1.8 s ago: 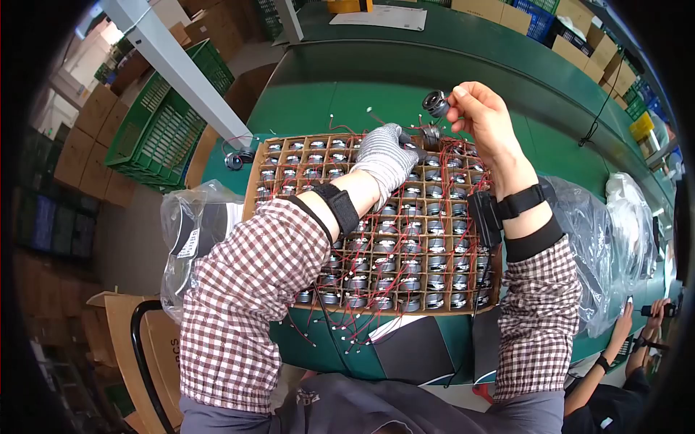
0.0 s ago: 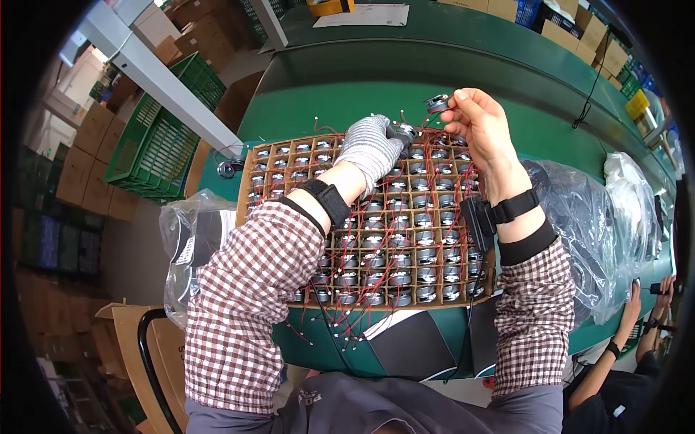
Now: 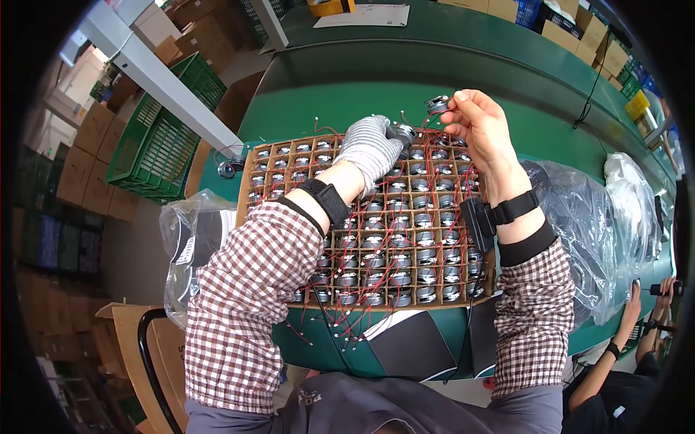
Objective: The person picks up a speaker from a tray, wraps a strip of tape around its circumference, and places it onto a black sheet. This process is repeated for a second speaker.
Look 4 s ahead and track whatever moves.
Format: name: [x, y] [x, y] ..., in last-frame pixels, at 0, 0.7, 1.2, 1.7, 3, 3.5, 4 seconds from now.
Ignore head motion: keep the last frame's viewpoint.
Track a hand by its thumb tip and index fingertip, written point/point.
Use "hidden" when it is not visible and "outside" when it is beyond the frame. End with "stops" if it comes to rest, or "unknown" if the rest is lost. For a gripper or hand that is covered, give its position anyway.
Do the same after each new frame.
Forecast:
small round speaker with red wires: [438, 105] [441, 112] [448, 123] [422, 150] [367, 371] [380, 361] [383, 357]
small round speaker with red wires: [403, 133] [403, 135] [422, 140] hidden hidden hidden hidden
left hand: [397, 141]/[386, 138] [409, 143]/[384, 139] [423, 138]/[411, 131] [408, 172]/[408, 165] [363, 362]/[384, 361] [378, 351]/[395, 349] [382, 348]/[398, 344]
right hand: [457, 92]/[451, 101] [460, 100]/[454, 110] [468, 109]/[464, 118] [450, 133]/[446, 147] [407, 328]/[415, 322] [403, 321]/[409, 315] [403, 322]/[408, 316]

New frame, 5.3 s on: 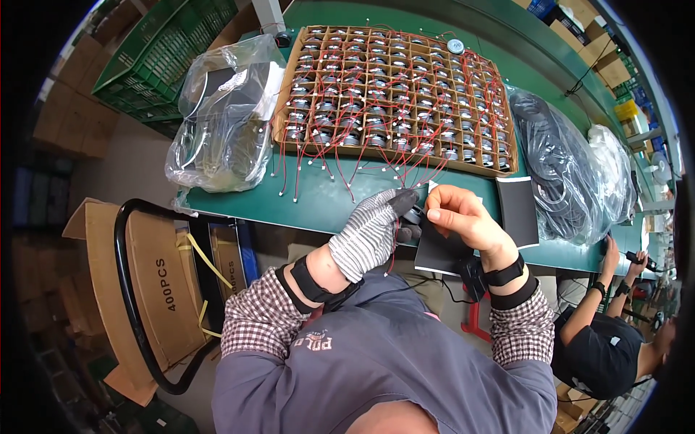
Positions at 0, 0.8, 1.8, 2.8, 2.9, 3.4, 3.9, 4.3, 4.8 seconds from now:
small round speaker with red wires: [412, 215] [407, 217] [406, 218] [387, 195] [389, 196] [378, 193] [384, 193] [397, 211] [390, 219]
thin black tape strip: [422, 210] [415, 210] [415, 211] [417, 189] [417, 192] [413, 193] [417, 192] [403, 191] [385, 204]
left hand: [410, 198]/[421, 199] [404, 196]/[413, 208] [406, 199]/[414, 208] [393, 197]/[390, 173] [394, 200]/[388, 173] [381, 193]/[374, 174] [368, 183]/[387, 175] [385, 196]/[404, 184] [378, 202]/[403, 199]
right hand: [428, 212]/[437, 218] [420, 213]/[430, 218] [420, 213]/[428, 218] [459, 188]/[465, 191] [453, 205]/[464, 207] [447, 210]/[458, 210] [442, 192]/[449, 195] [410, 178]/[418, 179] [389, 195]/[397, 194]

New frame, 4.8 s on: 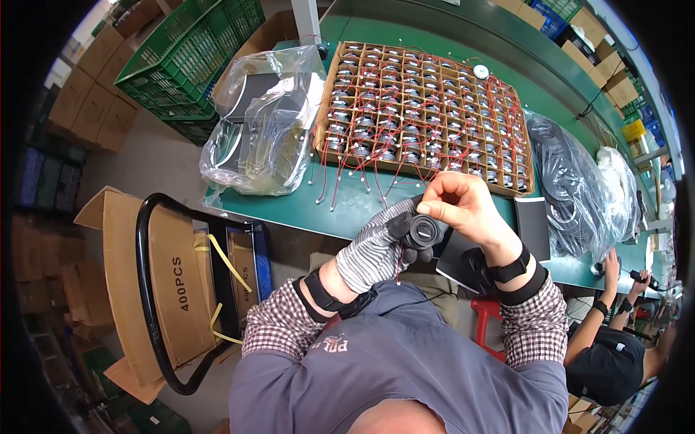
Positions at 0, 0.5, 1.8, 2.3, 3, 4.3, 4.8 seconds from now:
small round speaker with red wires: [424, 231] [428, 214] [472, 113] [450, 72] [457, 74] hidden [470, 77]
small round speaker with red wires: hidden hidden hidden [453, 52] [496, 82] [491, 96] [491, 98]
left hand: [416, 214]/[434, 213] [431, 216]/[435, 205] [480, 105]/[469, 98] [460, 68]/[450, 70] [455, 72]/[441, 65] [451, 80]/[439, 63] [479, 84]/[463, 57]
right hand: [423, 209]/[430, 209] [427, 232]/[419, 197] [442, 66]/[449, 70] [460, 36]/[461, 43] [502, 64]/[503, 72] [479, 69]/[479, 74] [483, 67]/[475, 61]

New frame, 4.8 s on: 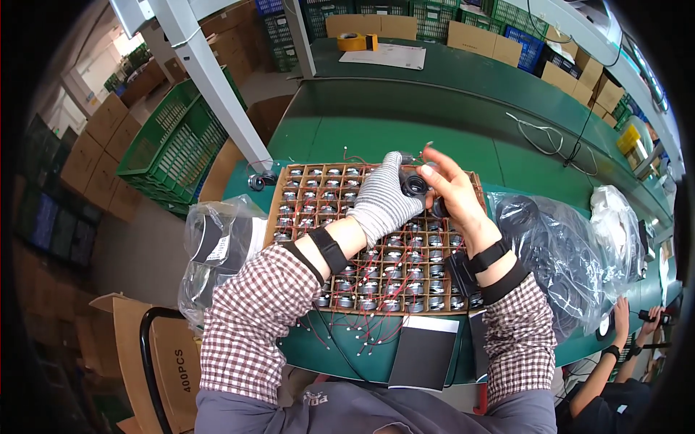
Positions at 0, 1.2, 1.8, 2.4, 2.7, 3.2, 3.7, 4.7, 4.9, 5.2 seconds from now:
small round speaker with red wires: [414, 186] [401, 216] hidden hidden hidden hidden hidden hidden hidden hidden
small round speaker with red wires: [439, 206] [429, 225] [459, 210] [455, 216] [457, 210] [397, 280] [391, 336] [400, 355] stops
left hand: [423, 193]/[406, 160] [416, 207]/[405, 179] [402, 185]/[387, 172] [401, 181]/[388, 172] [412, 181]/[399, 163] [395, 284]/[393, 259] [379, 335]/[395, 320] [399, 355]/[412, 345] [399, 354]/[412, 344] [393, 352]/[405, 341]
right hand: [424, 172]/[421, 160] [412, 189]/[397, 181] [446, 177]/[439, 171] [443, 182]/[435, 179] [460, 167]/[444, 173] [422, 259]/[408, 248] [427, 335]/[425, 325] [415, 327]/[419, 323] [418, 326]/[423, 323] [510, 306]/[503, 306]

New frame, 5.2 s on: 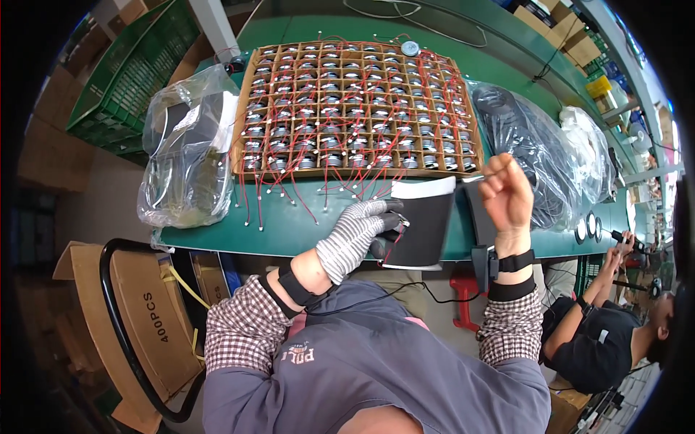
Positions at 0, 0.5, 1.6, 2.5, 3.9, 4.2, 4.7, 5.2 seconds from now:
small round speaker with red wires: [395, 226] [389, 222] [378, 227] [376, 229] [337, 202] [329, 203] [345, 213] [352, 226]
thin black tape strip: [474, 179] [406, 214] [387, 220] [384, 221] [375, 199] [369, 211] [375, 200] [348, 206]
black tape sheet with white backing: [420, 225] [412, 243] stops
left hand: [393, 220]/[402, 211] [385, 214]/[396, 202] [369, 211]/[381, 214] [383, 231]/[382, 227] [345, 207]/[333, 180] [319, 199]/[325, 182] [334, 214]/[351, 194] [340, 224]/[360, 206]
right hand: [509, 162]/[502, 163] [417, 214]/[425, 220] [391, 220]/[401, 226] [389, 222]/[398, 226] [410, 216]/[425, 220] [412, 224]/[423, 225] [391, 186]/[400, 190] [349, 198]/[357, 195]

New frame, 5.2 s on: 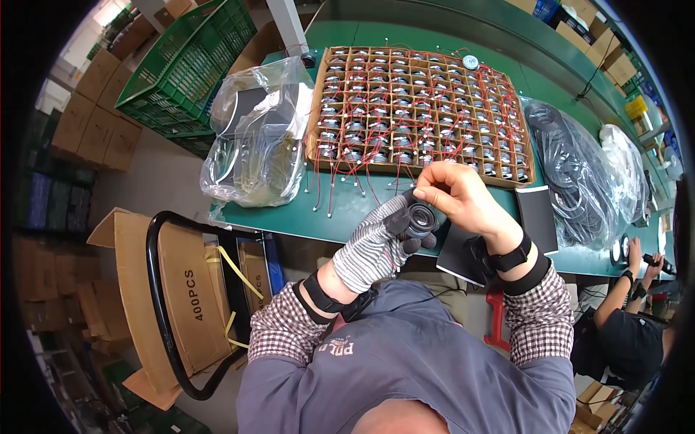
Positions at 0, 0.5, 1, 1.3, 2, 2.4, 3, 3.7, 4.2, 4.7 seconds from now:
small round speaker with red wires: [420, 219] [420, 223] [418, 210] [422, 186] [444, 112] [420, 44] [402, 52] hidden hidden hidden
left hand: [413, 214]/[426, 202] [405, 214]/[426, 205] [421, 220]/[427, 200] [426, 189]/[427, 182] [440, 93]/[432, 93] [421, 28]/[411, 27] [412, 52]/[399, 43] [423, 68]/[407, 57] [418, 69]/[409, 63] [416, 77]/[408, 74]
right hand: [418, 193]/[425, 192] [415, 201]/[418, 201] [428, 209]/[407, 196] [421, 193]/[412, 168] [451, 78]/[438, 76] [418, 66]/[422, 64] [398, 99]/[395, 97] [476, 77]/[472, 68] [443, 59]/[440, 55] [425, 61]/[421, 61]

